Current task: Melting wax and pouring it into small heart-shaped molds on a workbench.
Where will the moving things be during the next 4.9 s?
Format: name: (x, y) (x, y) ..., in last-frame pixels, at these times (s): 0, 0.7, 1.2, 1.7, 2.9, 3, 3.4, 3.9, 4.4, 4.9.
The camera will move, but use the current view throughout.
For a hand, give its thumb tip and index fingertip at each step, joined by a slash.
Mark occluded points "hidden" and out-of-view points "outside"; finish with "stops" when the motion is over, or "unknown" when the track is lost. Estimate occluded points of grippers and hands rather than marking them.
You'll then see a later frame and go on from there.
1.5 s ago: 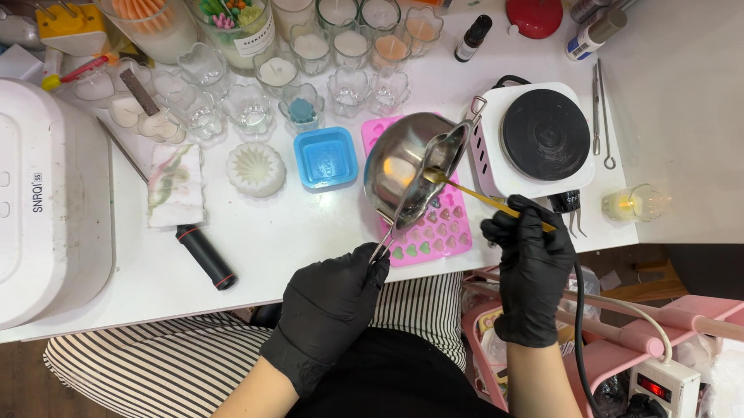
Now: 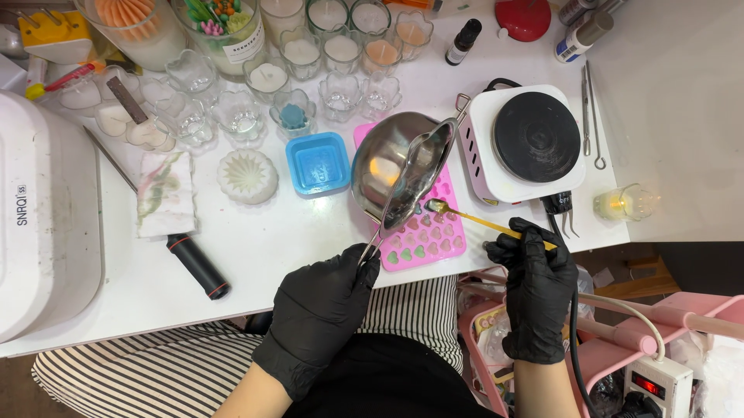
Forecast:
stainless steel melting pot: (401, 168) (401, 169) (412, 175) (430, 187) (408, 173) (410, 173) (425, 182) (417, 178) (405, 172) (408, 172)
long gold spoon: (488, 224) (490, 233) (484, 211) (473, 218) (508, 219) (499, 214) (480, 208) (475, 219) (506, 223) (515, 219)
left hand: (373, 267)/(367, 259) (374, 266)/(370, 258) (379, 273)/(376, 262) (390, 285)/(389, 272) (381, 271)/(378, 260) (382, 271)/(379, 261) (387, 280)/(383, 270) (383, 275)/(378, 264) (374, 269)/(373, 257) (376, 270)/(373, 256)
right hand: (533, 236)/(521, 225) (527, 247)/(520, 234) (528, 224)/(518, 212) (515, 224)/(501, 216) (552, 232)/(540, 223) (549, 230)/(536, 219) (520, 219)/(515, 208) (521, 227)/(505, 219) (548, 234)/(536, 225) (561, 232)/(543, 221)

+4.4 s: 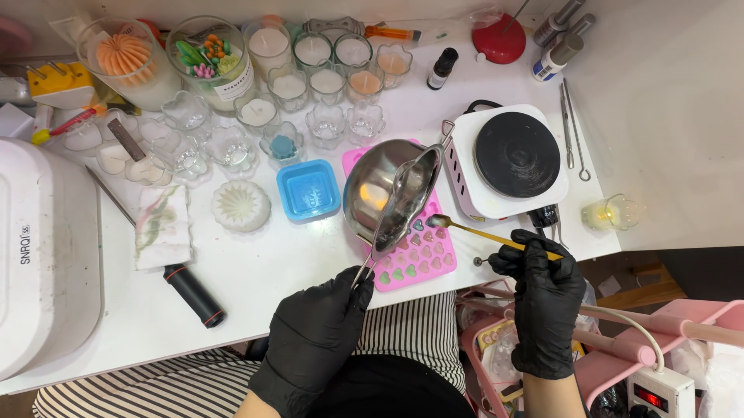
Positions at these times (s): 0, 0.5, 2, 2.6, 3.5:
long gold spoon: (493, 238) (500, 234) (488, 243) (497, 241) (447, 238)
right hand: (533, 247)/(522, 238) (544, 244)/(528, 234) (522, 261)/(517, 245) (537, 253)/(525, 242) (487, 239)/(470, 232)

